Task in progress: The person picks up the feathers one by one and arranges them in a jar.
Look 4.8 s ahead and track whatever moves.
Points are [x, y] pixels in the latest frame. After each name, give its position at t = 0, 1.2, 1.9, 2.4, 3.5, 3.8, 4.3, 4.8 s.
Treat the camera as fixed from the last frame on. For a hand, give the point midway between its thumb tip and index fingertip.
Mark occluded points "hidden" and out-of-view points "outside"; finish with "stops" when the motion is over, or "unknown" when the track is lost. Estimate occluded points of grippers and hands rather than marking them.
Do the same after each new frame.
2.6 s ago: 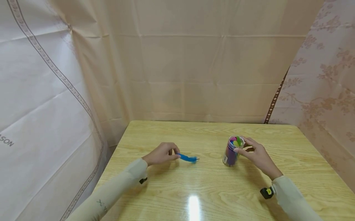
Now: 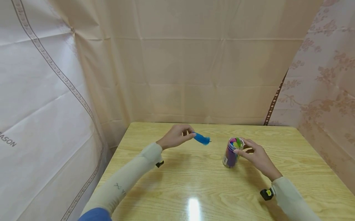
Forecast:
blue feather: [202, 139] [213, 132] [220, 129] [226, 130] [234, 139] [236, 142] [237, 143] [237, 146]
left hand: [195, 136] [207, 130] [214, 127] [219, 127] [229, 135] [233, 138] [236, 140] [237, 144]

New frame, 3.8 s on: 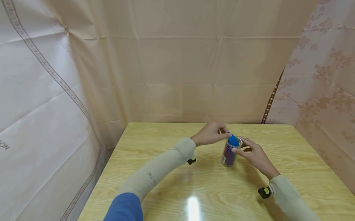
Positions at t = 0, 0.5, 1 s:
left hand: [230, 137] [234, 139] [235, 143]

